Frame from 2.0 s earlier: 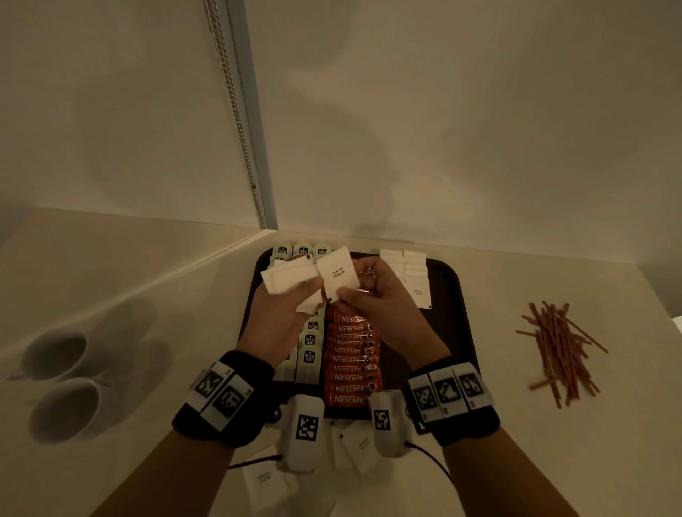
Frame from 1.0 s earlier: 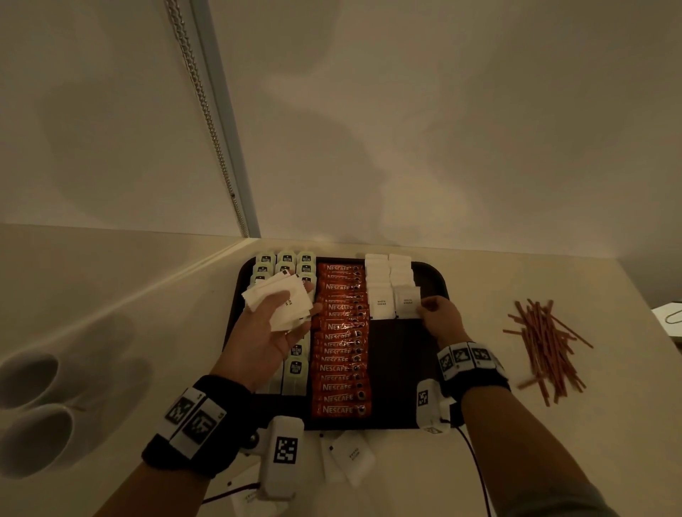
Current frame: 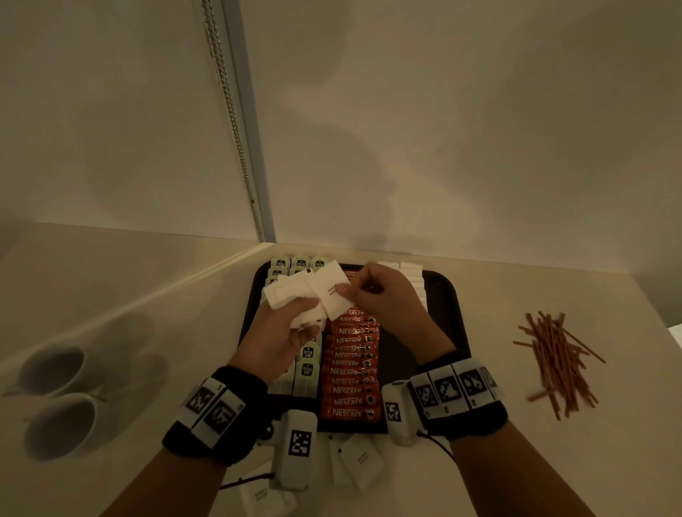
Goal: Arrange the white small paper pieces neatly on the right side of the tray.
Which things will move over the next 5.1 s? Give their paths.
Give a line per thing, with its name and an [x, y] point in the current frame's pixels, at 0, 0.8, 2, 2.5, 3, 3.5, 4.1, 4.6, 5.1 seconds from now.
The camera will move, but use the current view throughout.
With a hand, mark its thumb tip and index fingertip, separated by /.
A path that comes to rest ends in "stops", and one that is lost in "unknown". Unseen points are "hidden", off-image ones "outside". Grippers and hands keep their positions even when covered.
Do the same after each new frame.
stack of white sugar packets: [292, 295] [278, 298] [286, 288] [284, 290] [288, 305] [287, 303] [287, 290] [277, 295] [280, 300]
white sugar packet: [332, 289] [400, 311] hidden hidden [391, 320] [391, 320] hidden hidden hidden
white sugar packet: hidden hidden [318, 303] [328, 291] [419, 307] [420, 320] stops
white sugar packet: hidden hidden hidden hidden [290, 308] [292, 308] [321, 305] [329, 294] [375, 285]
left hand: [315, 296]/[310, 275] [295, 293]/[294, 273] [312, 291]/[309, 272] [314, 295]/[306, 274] [288, 298]/[298, 283] [288, 294]/[298, 283] [309, 295]/[306, 276] [307, 298]/[296, 279] [290, 291]/[297, 278]
right hand: [339, 285]/[352, 290] [414, 317]/[412, 309] [327, 289]/[321, 274] [340, 298]/[340, 292] [428, 310]/[427, 305] [431, 323]/[434, 319] [334, 284]/[329, 284] [327, 317]/[327, 294] [384, 295]/[379, 290]

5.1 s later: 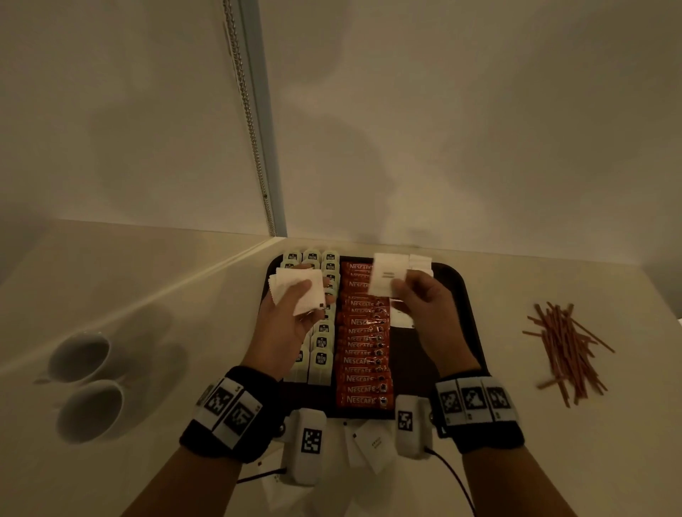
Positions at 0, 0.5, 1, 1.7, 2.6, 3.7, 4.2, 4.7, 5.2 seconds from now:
stack of white sugar packets: [297, 290] [297, 294] [301, 290] [298, 283] [303, 297] [299, 284] [312, 299] [314, 310] [312, 303]
white sugar packet: [388, 275] [408, 322] [400, 321] hidden [403, 321] hidden hidden hidden hidden
white sugar packet: hidden [302, 294] [310, 289] [336, 291] [430, 321] hidden hidden [432, 320] hidden
white sugar packet: hidden hidden hidden hidden [308, 296] [340, 285] [390, 283] [408, 334] [404, 332]
left hand: [307, 281]/[313, 269] [289, 287]/[307, 273] [299, 287]/[304, 274] [325, 286]/[315, 265] [300, 278]/[316, 277] [329, 280]/[319, 269] [318, 289]/[330, 278] [305, 292]/[328, 293] [310, 296]/[319, 291]
right hand: [397, 285]/[392, 280] [415, 324]/[419, 323] [403, 305]/[411, 306] [343, 301]/[343, 291] [441, 325]/[445, 323] [357, 290]/[356, 292] [400, 295]/[402, 295] [420, 337]/[423, 332] [412, 318]/[419, 319]

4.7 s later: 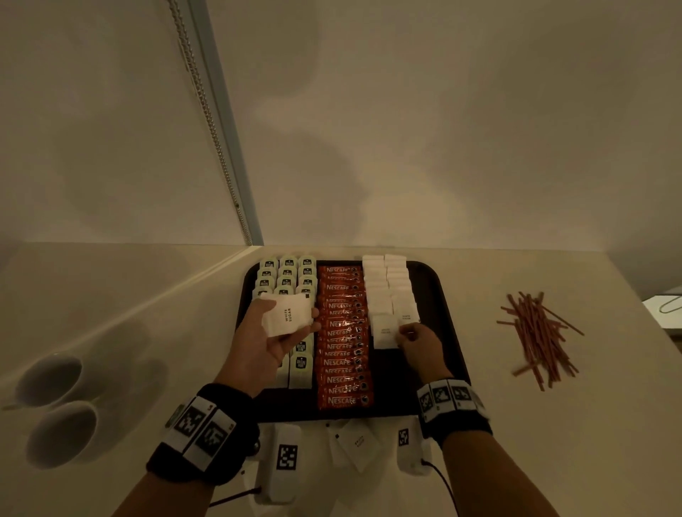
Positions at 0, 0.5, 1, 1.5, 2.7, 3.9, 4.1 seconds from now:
stack of white sugar packets: [286, 313] [284, 306] [265, 294] [280, 298] [283, 301] hidden hidden
white sugar packet: [289, 314] [294, 306] [305, 292] [322, 298] [403, 327] stops
white sugar packet: hidden hidden hidden [283, 299] [294, 301] [383, 311] [387, 334]
left hand: [275, 297]/[299, 295] [282, 300]/[290, 294] [298, 292]/[292, 282] [299, 296]/[296, 283] [288, 297]/[293, 289] [263, 287]/[272, 281] [262, 289]/[275, 286]
right hand: [398, 334]/[400, 329] [388, 316]/[395, 316] [327, 298]/[325, 296] [335, 306]/[334, 305] [389, 302]/[394, 299] [392, 319]/[397, 316] [397, 339]/[401, 335]

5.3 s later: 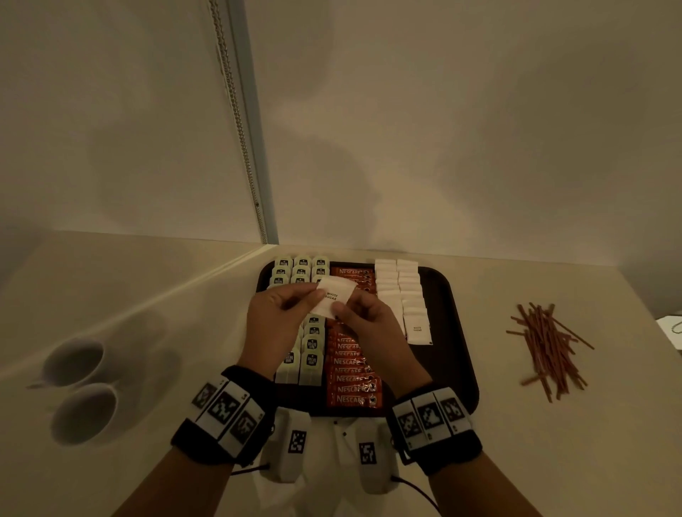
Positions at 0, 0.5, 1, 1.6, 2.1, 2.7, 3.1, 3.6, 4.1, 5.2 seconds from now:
white sugar packet: [334, 296] [423, 328] [418, 337] stops
small pile of white sugar packets: [347, 440] [347, 440] [347, 440] [342, 482] [328, 510] hidden hidden hidden hidden hidden
white sugar packet: outside outside outside outside outside outside outside [292, 508] [304, 388] hidden
bunch of white sugar packets: outside outside outside outside outside outside outside [346, 475] [332, 344] [311, 327]
left hand: [321, 293]/[321, 283] [235, 383]/[248, 378] [161, 457]/[177, 451] [138, 506]/[158, 500] [215, 503]/[221, 482] [268, 496]/[287, 455] outside outside/[300, 488] [291, 348]/[331, 349] [334, 327]/[336, 300]
right hand: [337, 307]/[333, 303] [437, 331]/[433, 328] [428, 340]/[436, 339] [359, 457]/[333, 425] [356, 489]/[329, 436] outside outside/[320, 513] outside/[321, 473] [310, 368]/[312, 324] [365, 310]/[369, 313]

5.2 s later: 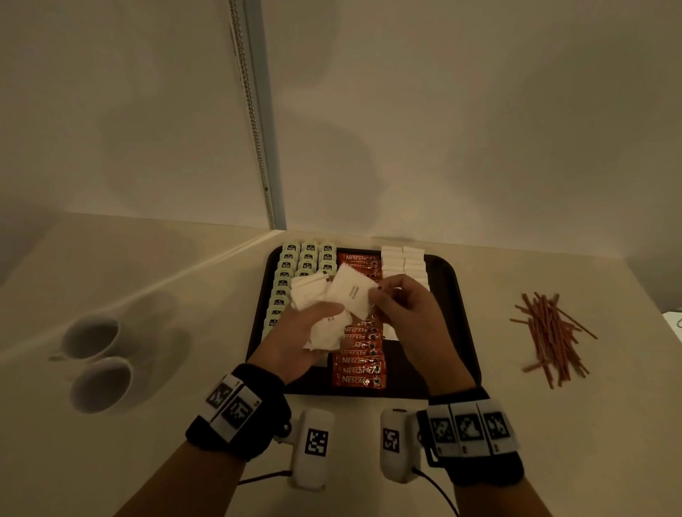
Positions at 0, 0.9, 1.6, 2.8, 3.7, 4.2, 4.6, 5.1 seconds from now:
bunch of white sugar packets: [319, 309] [309, 311] [297, 310] [299, 274] [295, 291] [298, 289] [303, 272] [304, 283]
white sugar packet: [352, 290] [423, 300] [397, 331] hidden [394, 333] stops
white sugar packet: hidden [320, 314] [308, 315] [344, 282] [426, 327] [423, 332] stops
white sugar packet: hidden hidden hidden hidden [306, 306] [308, 301] [332, 295] [359, 289]
left hand: [342, 306]/[344, 281] [314, 303]/[325, 286] [304, 305]/[310, 288] [328, 287]/[317, 262] [305, 285]/[308, 269] [303, 285]/[306, 267] [325, 283]/[316, 261] [333, 294]/[329, 277]
right hand: [373, 291]/[376, 293] [431, 307]/[430, 299] [406, 333]/[414, 329] [347, 299]/[353, 279] [437, 331]/[440, 327] [431, 335]/[442, 331] [334, 296]/[339, 284] [355, 294]/[345, 260]

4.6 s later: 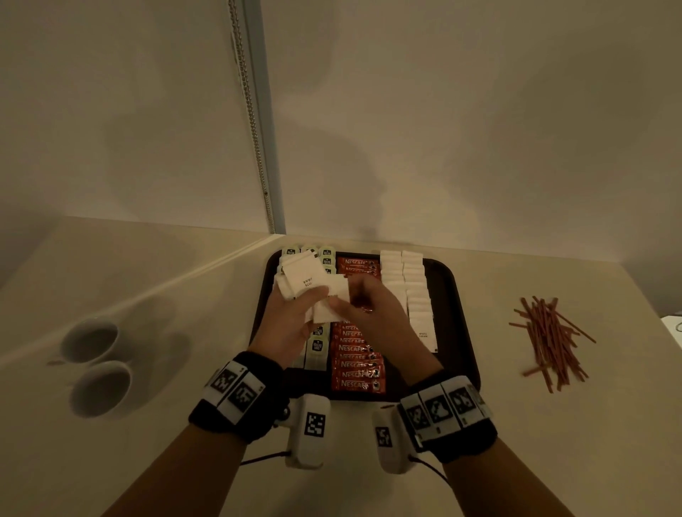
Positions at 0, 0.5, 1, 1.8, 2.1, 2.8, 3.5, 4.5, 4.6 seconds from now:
bunch of white sugar packets: [303, 276] [304, 287] [305, 290] [296, 296] [299, 298] [301, 282] [303, 284] [312, 298] [313, 298]
white sugar packet: [331, 298] [361, 291] [346, 273] [401, 345] stops
white sugar packet: hidden hidden hidden [300, 303] [304, 304] [334, 304] [343, 297] [424, 341] [423, 342]
left hand: [325, 287]/[315, 264] [333, 297]/[328, 281] [336, 298]/[327, 276] [289, 289]/[312, 280] [295, 291]/[312, 280] [318, 283]/[311, 255] [334, 293]/[319, 261] [313, 291]/[322, 276] [314, 291]/[321, 277]
right hand: [333, 299]/[339, 287] [355, 298]/[345, 264] [360, 276]/[362, 265] [409, 349]/[414, 343] [406, 345]/[413, 340] [340, 280]/[336, 279] [347, 306]/[345, 289] [436, 345]/[442, 341] [435, 347]/[444, 341]

